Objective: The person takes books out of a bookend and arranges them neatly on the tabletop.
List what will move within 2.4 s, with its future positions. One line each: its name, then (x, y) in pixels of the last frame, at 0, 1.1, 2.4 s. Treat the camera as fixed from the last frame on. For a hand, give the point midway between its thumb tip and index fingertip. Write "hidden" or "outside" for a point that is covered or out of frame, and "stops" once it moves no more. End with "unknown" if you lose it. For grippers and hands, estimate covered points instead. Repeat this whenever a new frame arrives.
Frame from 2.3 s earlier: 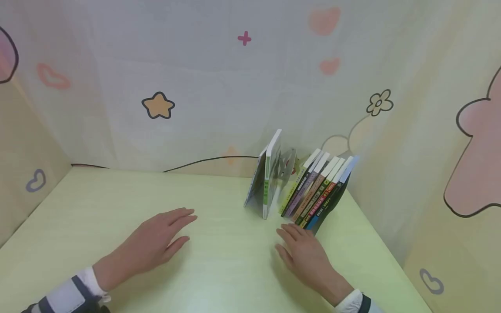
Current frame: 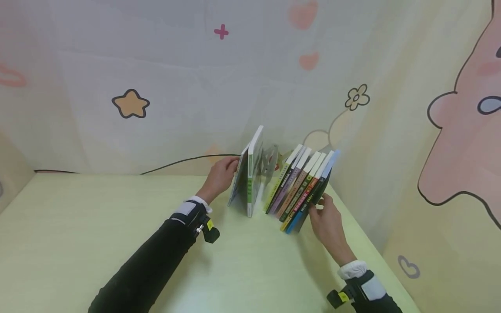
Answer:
left hand: (244, 159) (252, 151) (243, 159)
right hand: (315, 194) (316, 186) (310, 183)

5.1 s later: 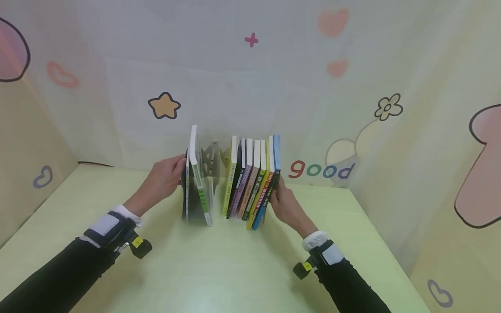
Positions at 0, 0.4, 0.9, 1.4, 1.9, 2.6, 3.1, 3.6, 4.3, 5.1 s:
metal bookend with row of books: (230, 183) (224, 181) (219, 179) stops
blue book with cartoon rabbit cover: (271, 183) (265, 181) (260, 178) stops
thin white book with orange title: (187, 184) (182, 182) (178, 180) stops
left hand: (196, 165) (192, 160) (188, 158) (187, 157) stops
right hand: (272, 176) (267, 174) (262, 170) (261, 170) (261, 169) (260, 171) (258, 176) (268, 163) (265, 141) (262, 149)

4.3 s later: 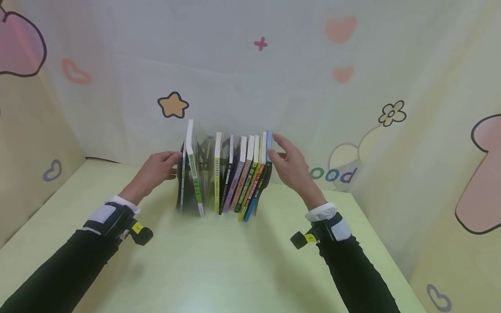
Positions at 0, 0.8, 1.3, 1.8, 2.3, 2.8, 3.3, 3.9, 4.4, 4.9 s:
blue book with cartoon rabbit cover: (262, 177) (263, 176) (265, 177) (266, 179) (268, 181) (269, 187) (272, 194) (274, 199) (278, 209) (283, 225)
right hand: (271, 142) (268, 150) (274, 153) (273, 164) (281, 173) (279, 191) (282, 202) (290, 206) (301, 207) (314, 214)

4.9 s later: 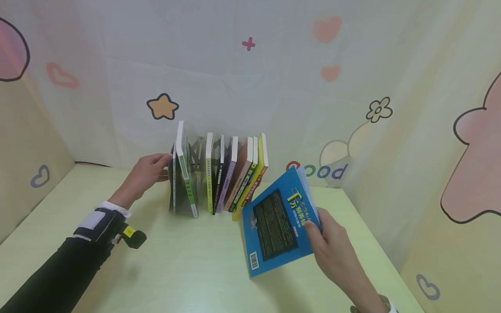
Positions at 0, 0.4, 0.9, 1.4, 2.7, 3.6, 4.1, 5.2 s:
blue book with cartoon rabbit cover: (276, 223) (273, 237) (263, 245) (251, 245) (204, 237) (186, 239) (173, 239) (163, 237)
left hand: (182, 156) (183, 155) (180, 156) (176, 172) (224, 254) (213, 258) (189, 243) (150, 230)
right hand: (305, 210) (308, 217) (300, 219) (289, 217) (245, 210) (233, 209) (231, 203) (277, 187)

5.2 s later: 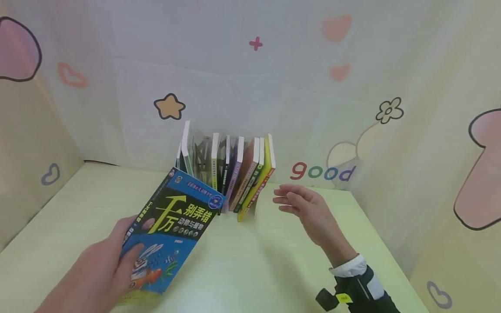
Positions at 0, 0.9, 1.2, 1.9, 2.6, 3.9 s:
blue book with cartoon rabbit cover: (168, 237) (139, 249) (131, 251) (115, 263) (115, 266) (115, 274)
left hand: (155, 229) (126, 230) (120, 232) (103, 246) (101, 258) (100, 267)
right hand: (283, 188) (282, 170) (276, 162) (268, 160) stops

